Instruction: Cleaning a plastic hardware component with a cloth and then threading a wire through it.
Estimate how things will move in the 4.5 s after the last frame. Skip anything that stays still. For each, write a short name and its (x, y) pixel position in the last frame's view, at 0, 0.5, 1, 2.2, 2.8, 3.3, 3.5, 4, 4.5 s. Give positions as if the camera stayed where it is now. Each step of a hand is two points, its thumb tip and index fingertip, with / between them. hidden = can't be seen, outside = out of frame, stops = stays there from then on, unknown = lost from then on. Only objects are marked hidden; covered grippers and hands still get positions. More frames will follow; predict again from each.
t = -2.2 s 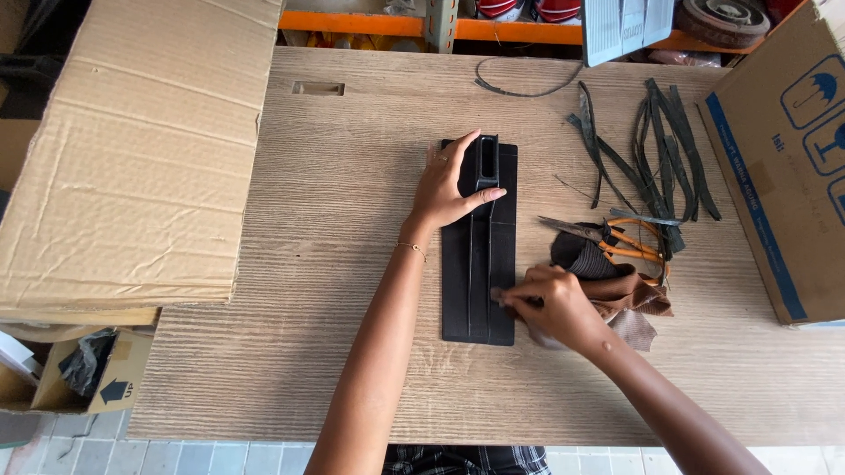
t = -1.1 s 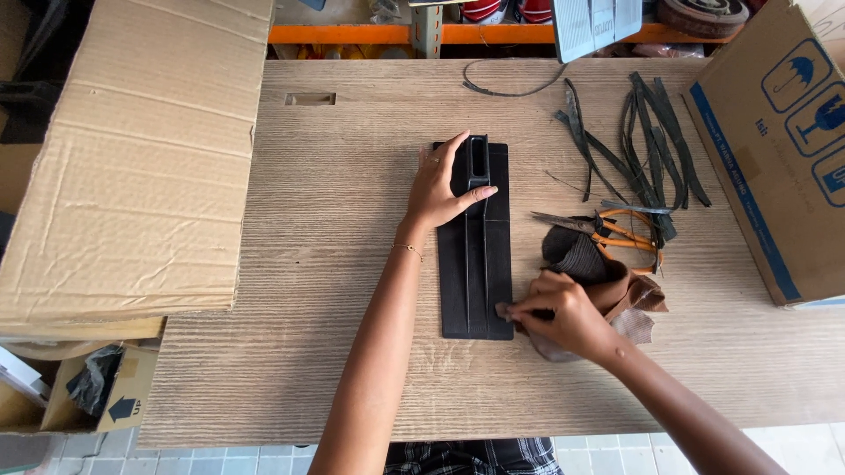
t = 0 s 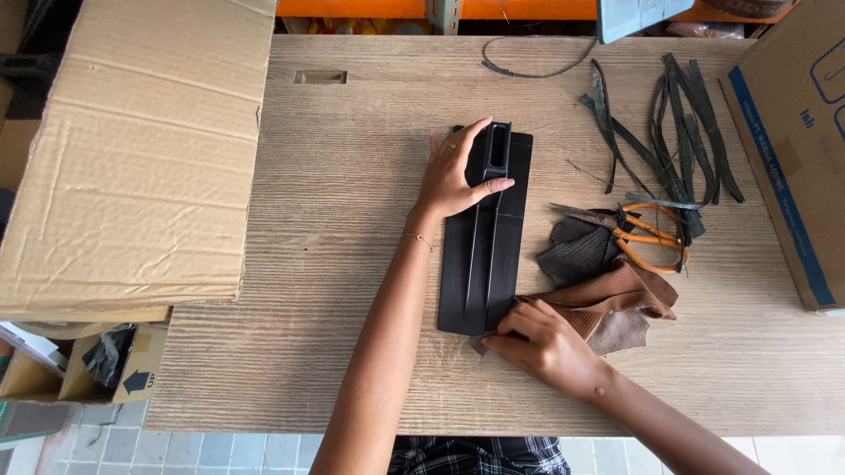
brown cloth: (602, 307) (605, 296) (596, 298) (589, 296) (593, 282) (601, 284) (600, 280) (595, 281) (587, 283)
right hand: (494, 347)/(486, 340) (474, 289)/(479, 291) (476, 337)/(475, 340) (503, 363)/(469, 339) (502, 328)/(478, 305) (488, 285)/(479, 257) (484, 273)/(480, 248) (475, 291)/(475, 268) (470, 295)/(464, 258)

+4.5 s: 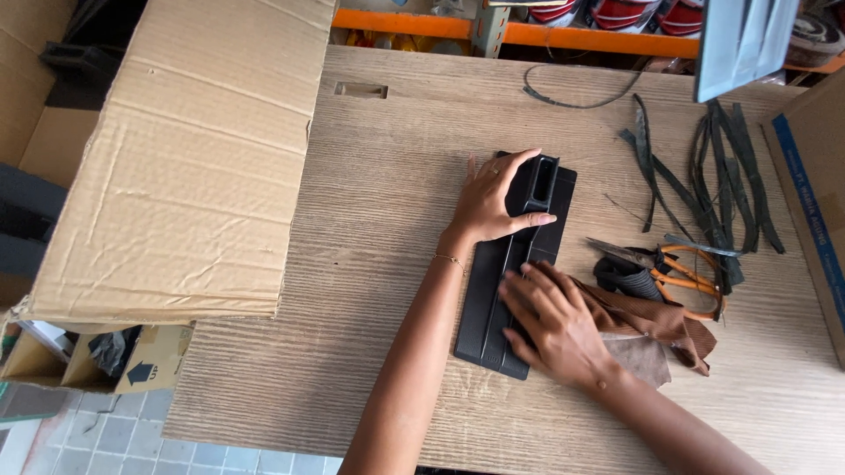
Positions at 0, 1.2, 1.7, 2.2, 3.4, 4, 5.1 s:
black plastic trowel: (516, 264) (521, 251) (519, 252) (515, 254) (527, 263) (515, 269) (534, 273)
brown cloth: (631, 330) (607, 313) (598, 318) (600, 315) (657, 325) (662, 279) (620, 315)
left hand: (555, 222)/(540, 147) (553, 224)/(537, 154) (553, 223)/(537, 154) (552, 223)/(537, 152) (526, 223)/(471, 170) (474, 300)/(437, 293) (504, 323)/(515, 263)
right hand: (504, 328)/(501, 289) (454, 363)/(470, 286) (456, 383)/(462, 308) (496, 359)/(477, 314) (521, 346)/(546, 281) (558, 256)/(557, 218) (494, 383)/(491, 309)

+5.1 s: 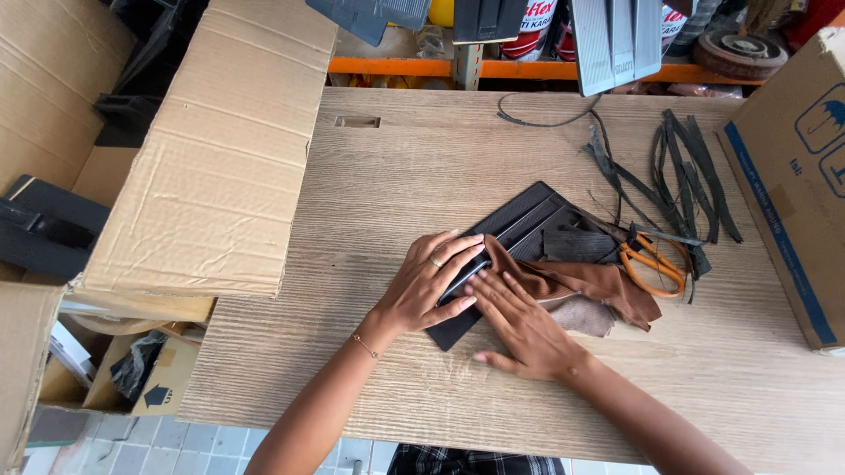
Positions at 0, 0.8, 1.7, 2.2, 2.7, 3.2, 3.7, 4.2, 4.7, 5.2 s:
black plastic trowel: (499, 259) (490, 251) (482, 252) (477, 255) (477, 254) (475, 255) (475, 254) (476, 252) (478, 248) (495, 231)
brown cloth: (576, 290) (611, 272) (597, 249) (563, 234) (559, 243) (561, 229) (570, 274) (572, 272) (581, 264) (653, 281)
left hand: (474, 301)/(483, 250) (497, 316)/(483, 250) (480, 332)/(483, 252) (478, 336)/(480, 257) (480, 333)/(481, 258) (475, 337)/(481, 256) (475, 341)/(465, 239) (477, 340)/(461, 240) (479, 334)/(464, 235) (517, 323)/(504, 224)
right hand: (470, 358)/(466, 294) (504, 281)/(508, 234) (507, 230)/(498, 203) (500, 195)/(498, 174) (508, 201)/(490, 190) (509, 204)/(487, 179) (500, 274)/(477, 245) (490, 284)/(458, 252) (495, 280)/(488, 235) (576, 313)/(572, 281)

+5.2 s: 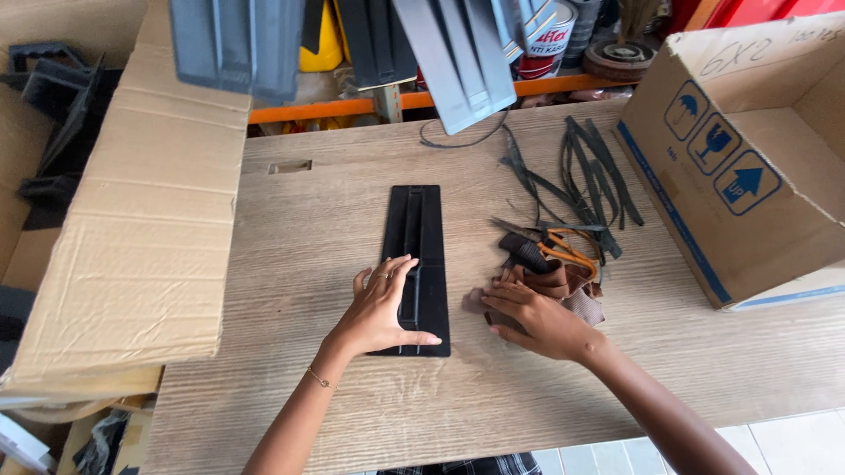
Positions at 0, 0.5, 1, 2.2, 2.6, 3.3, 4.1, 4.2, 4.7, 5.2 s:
black plastic trowel: (413, 268) (406, 293) stops
brown cloth: (560, 290) (525, 324) stops
thin dark grey wire strip: (519, 172) (527, 200) (491, 228) (513, 245) (502, 266) (461, 256) (447, 258) (446, 257) (439, 257) (447, 253)
left hand: (437, 350)/(414, 261) (555, 244)/(552, 240) (511, 244)/(514, 241) (541, 272)/(530, 274) (507, 288)/(497, 275) (464, 261)/(459, 264) (435, 266)/(437, 262) (433, 263)/(433, 253) (422, 266)/(422, 246) (414, 272)/(413, 245)
right hand: (488, 332)/(483, 302) (537, 218)/(546, 210) (542, 221)/(542, 215) (537, 258)/(534, 240) (509, 285)/(513, 282) (462, 277)/(461, 256) (452, 268)/(443, 249) (447, 268)/(440, 247) (442, 269)/(438, 260) (447, 258)/(446, 252)

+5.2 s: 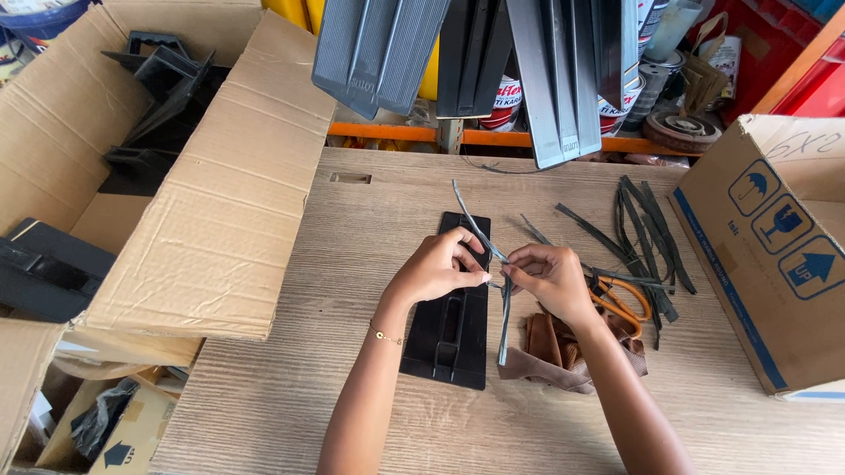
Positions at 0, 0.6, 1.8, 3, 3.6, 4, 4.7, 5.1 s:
thin dark grey wire strip: (506, 268) (495, 273) (500, 268) (502, 271) (489, 261) (462, 265) (487, 280) (533, 349)
left hand: (479, 281)/(479, 254) (488, 286)/(487, 255) (491, 267)/(492, 261) (493, 274)/(496, 267) (478, 276)/(479, 267) (457, 266)/(454, 258) (485, 292)/(487, 283) (409, 328)/(411, 320)
right hand: (510, 272)/(509, 266) (497, 274)/(493, 268) (500, 271)/(503, 260) (505, 273)/(505, 266) (541, 262)/(538, 251) (635, 260)/(639, 255) (475, 260)/(472, 259) (523, 348)/(523, 363)

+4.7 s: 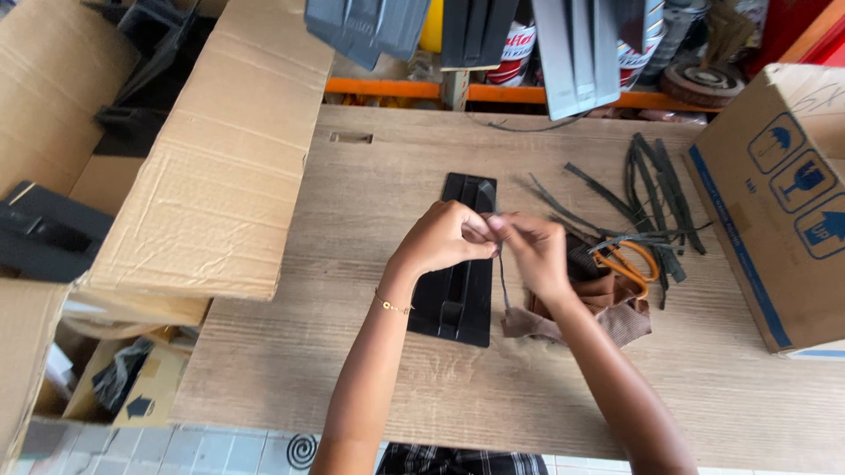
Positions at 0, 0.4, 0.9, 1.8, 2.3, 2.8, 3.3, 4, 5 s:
black plastic trowel: (457, 268) (457, 268) (457, 268) (457, 268) (465, 254) (469, 287) (467, 286) stops
thin dark grey wire strip: (498, 243) (542, 311) (487, 289) (478, 268) (467, 250) (473, 273) (473, 273) (472, 276) (475, 284)
left hand: (496, 255)/(497, 245) (418, 291)/(420, 284) (437, 294)/(439, 287) (458, 255)/(452, 247) (468, 251)/(463, 246) (472, 271)/(469, 264) (469, 273)/(467, 267) (487, 283)/(487, 273) (485, 295)/(465, 271)
right hand: (486, 222)/(483, 221) (532, 310)/(531, 325) (465, 288)/(459, 298) (510, 281)/(466, 261) (470, 264)/(470, 260) (478, 286)/(482, 289) (477, 289)/(481, 294) (479, 274)/(470, 273) (482, 290)/(475, 289)

